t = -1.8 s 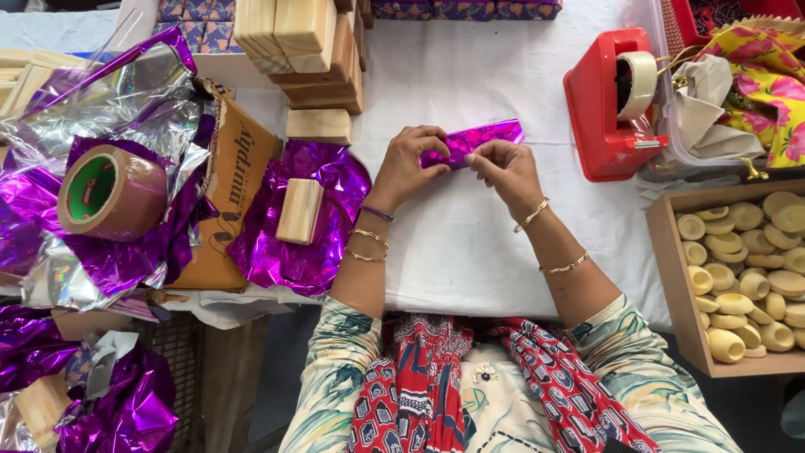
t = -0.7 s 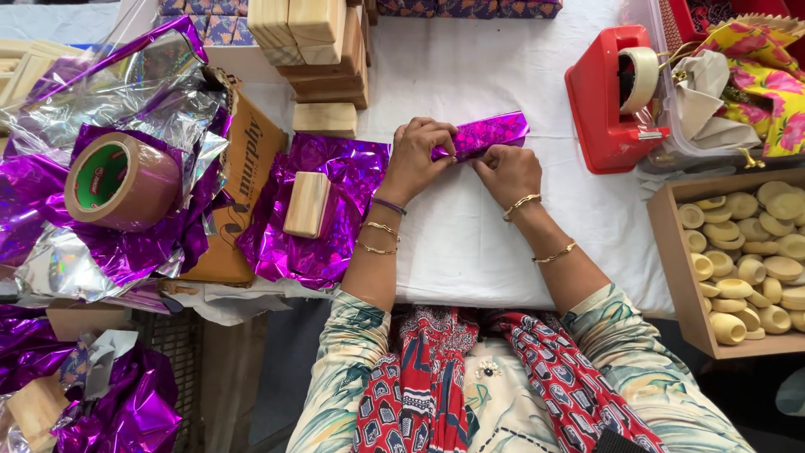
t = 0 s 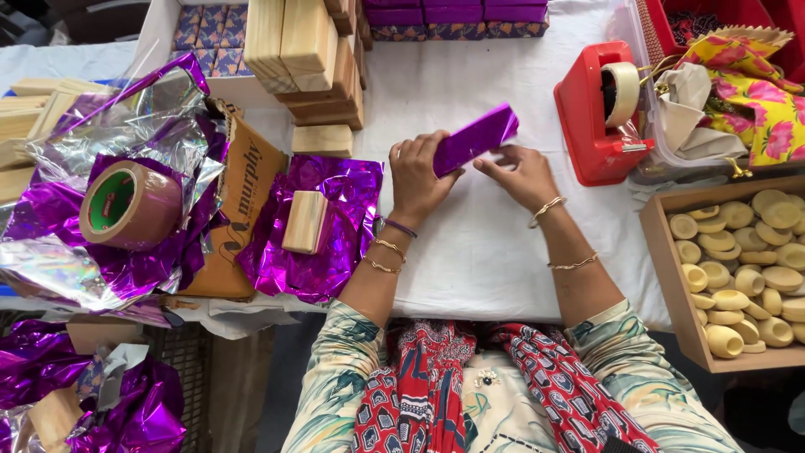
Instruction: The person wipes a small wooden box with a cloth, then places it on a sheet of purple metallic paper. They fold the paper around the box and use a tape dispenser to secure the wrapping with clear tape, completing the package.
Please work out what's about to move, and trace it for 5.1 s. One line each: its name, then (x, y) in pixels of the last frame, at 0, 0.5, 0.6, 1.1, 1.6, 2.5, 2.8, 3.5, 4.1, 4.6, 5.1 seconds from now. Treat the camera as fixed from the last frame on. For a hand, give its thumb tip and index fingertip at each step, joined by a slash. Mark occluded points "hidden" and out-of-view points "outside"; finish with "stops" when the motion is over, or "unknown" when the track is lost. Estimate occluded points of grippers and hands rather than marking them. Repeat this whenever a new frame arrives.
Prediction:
wooden block wrapped in purple foil: (473, 141) (483, 142) (468, 148) (470, 162) (472, 162) (479, 160) (467, 162) (467, 161) (462, 163) (458, 157) (459, 153)
left hand: (462, 173)/(447, 134) (478, 179)/(454, 122) (474, 175)/(459, 130) (473, 170)/(470, 150) (466, 167)/(445, 162) (465, 167)/(449, 134) (461, 163)/(470, 142) (462, 165)/(463, 151) (456, 162)/(458, 154) (454, 158)/(452, 148) (458, 161)/(460, 148)
right hand: (477, 169)/(492, 166) (500, 162)/(494, 121) (490, 167)/(478, 136) (478, 161)/(476, 148) (479, 156)/(480, 153) (488, 151)/(487, 147) (477, 156)/(485, 150) (476, 165)/(486, 147) (469, 162)/(468, 157) (461, 171)/(463, 145) (466, 158)/(463, 145)

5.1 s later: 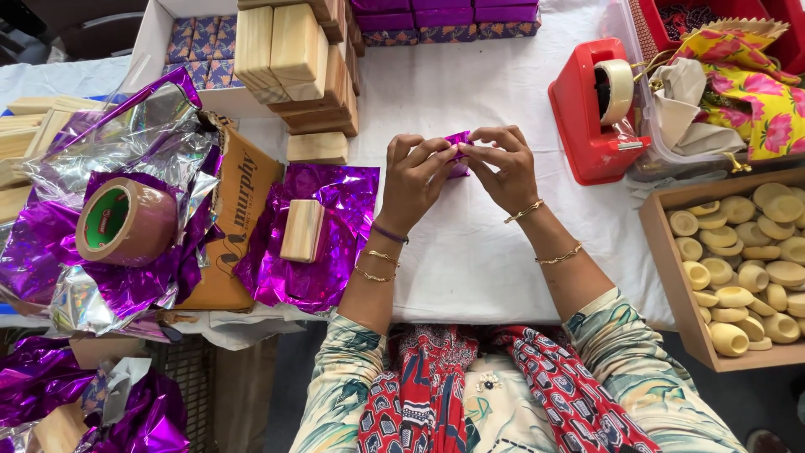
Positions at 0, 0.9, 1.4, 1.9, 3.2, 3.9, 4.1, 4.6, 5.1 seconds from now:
piece of clear tape: hidden hidden (629, 119) (624, 135) (630, 156) (488, 176) (471, 148) (455, 143) (453, 147)
left hand: (454, 162)/(456, 148) (449, 160)/(451, 147) (448, 161)/(450, 149) (447, 161)/(449, 148) (446, 161)/(447, 148) (445, 160)/(446, 147) (446, 161)/(447, 147) (447, 161)/(436, 132) (450, 163)/(438, 135)
right hand: (463, 158)/(459, 145) (629, 130)/(642, 129) (643, 127)/(643, 132) (642, 152)/(672, 136) (630, 158)/(649, 157) (490, 182)/(494, 175) (473, 155)/(475, 149) (459, 134)/(493, 106) (461, 145)/(486, 117)

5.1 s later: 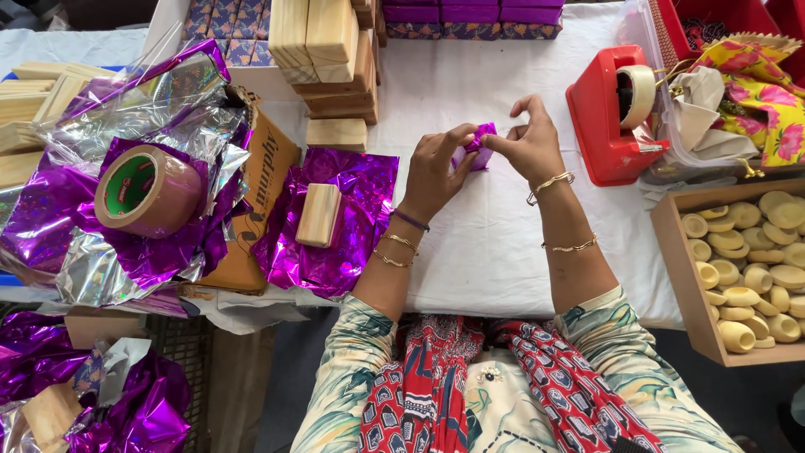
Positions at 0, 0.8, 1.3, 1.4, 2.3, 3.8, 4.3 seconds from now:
wooden block wrapped in purple foil: (475, 147) (478, 146) (464, 144) (461, 146) (469, 152) (457, 156) (460, 158)
left hand: (479, 153)/(472, 124) (474, 149)/(469, 123) (476, 155)/(460, 111) (469, 151)/(452, 116) (448, 145)/(447, 121) (452, 137)/(442, 114) (464, 145)/(448, 114)
right hand: (487, 138)/(514, 112) (491, 128)/(495, 143) (476, 174)/(488, 123) (474, 179)/(476, 129) (471, 166)/(478, 134) (460, 175)/(468, 141) (463, 164)/(472, 153)

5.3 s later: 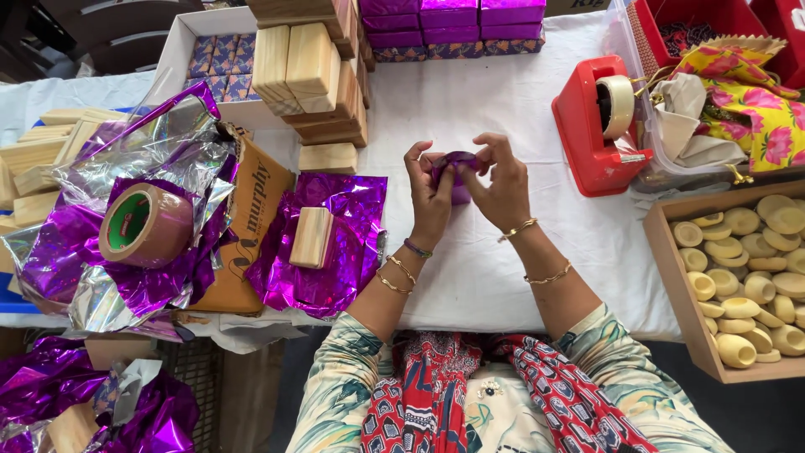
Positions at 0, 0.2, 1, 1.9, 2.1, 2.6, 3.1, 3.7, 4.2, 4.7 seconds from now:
left hand: (452, 167)/(431, 142) (450, 167)/(433, 145) (449, 163)/(436, 155) (455, 168)/(438, 137) (455, 168)/(441, 147) (451, 171)/(447, 139) (452, 172)/(453, 161) (451, 170)/(443, 141) (455, 178)/(458, 156) (455, 177)/(459, 150)
right hand: (457, 170)/(478, 143) (469, 153)/(488, 133) (462, 162)/(480, 138) (450, 159)/(474, 136) (483, 129)/(506, 113) (461, 175)/(468, 170) (467, 168)/(465, 159) (465, 170)/(475, 126) (467, 172)/(478, 145) (467, 169)/(478, 144)

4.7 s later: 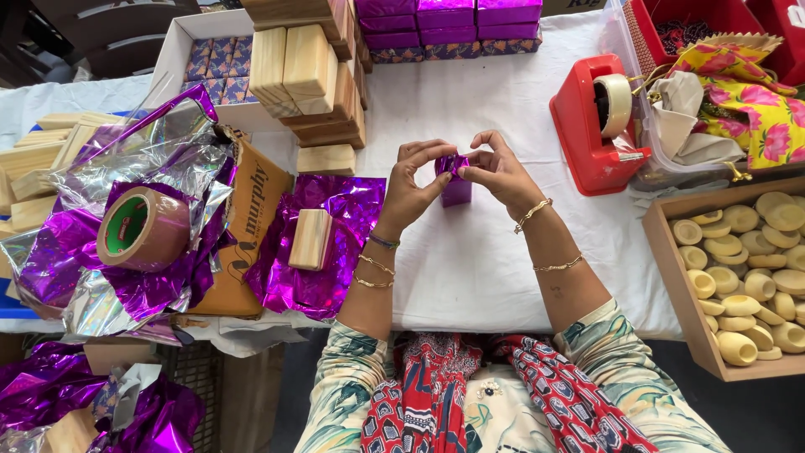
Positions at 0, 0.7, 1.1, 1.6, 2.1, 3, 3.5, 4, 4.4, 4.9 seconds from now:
piece of clear tape: hidden hidden hidden hidden hidden hidden (626, 135) (625, 153) (626, 176) (492, 171)
left hand: (451, 178)/(454, 151) (444, 166)/(435, 135) (446, 170)/(453, 162) (451, 176)/(450, 171) (450, 174)/(451, 158) stops
right hand: (463, 170)/(473, 145) (461, 170)/(453, 161) (461, 175)/(458, 161) (459, 182)/(451, 161) (461, 173)/(452, 157) (634, 144)/(641, 142) (639, 148)/(644, 141) (642, 166)/(676, 149) (631, 181)/(652, 167) (494, 180)/(499, 170)

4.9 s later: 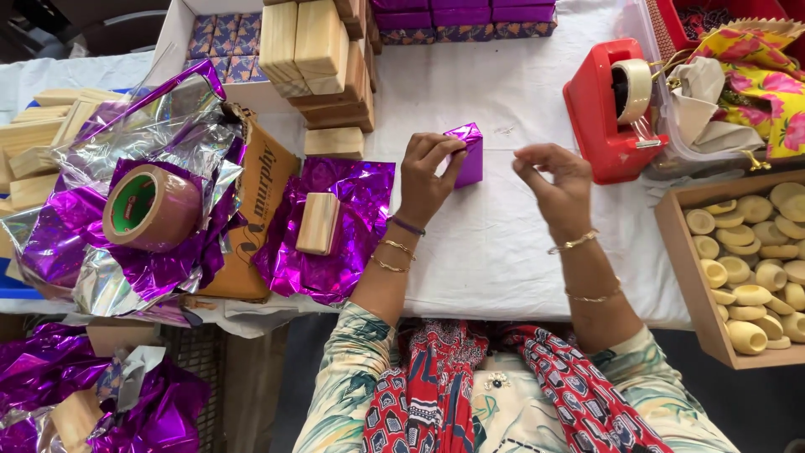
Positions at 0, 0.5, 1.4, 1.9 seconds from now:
wooden block wrapped in purple foil: (464, 154) (474, 158) (475, 160) (482, 160)
piece of clear tape: (511, 154) (481, 151) (481, 159) hidden
left hand: (466, 153)/(463, 141) (484, 162)/(475, 151) (480, 168)/(480, 153) (467, 173)/(474, 144)
right hand: (512, 163)/(518, 153) (487, 150)/(520, 132) (488, 156)/(510, 156) (476, 181)/(483, 136)

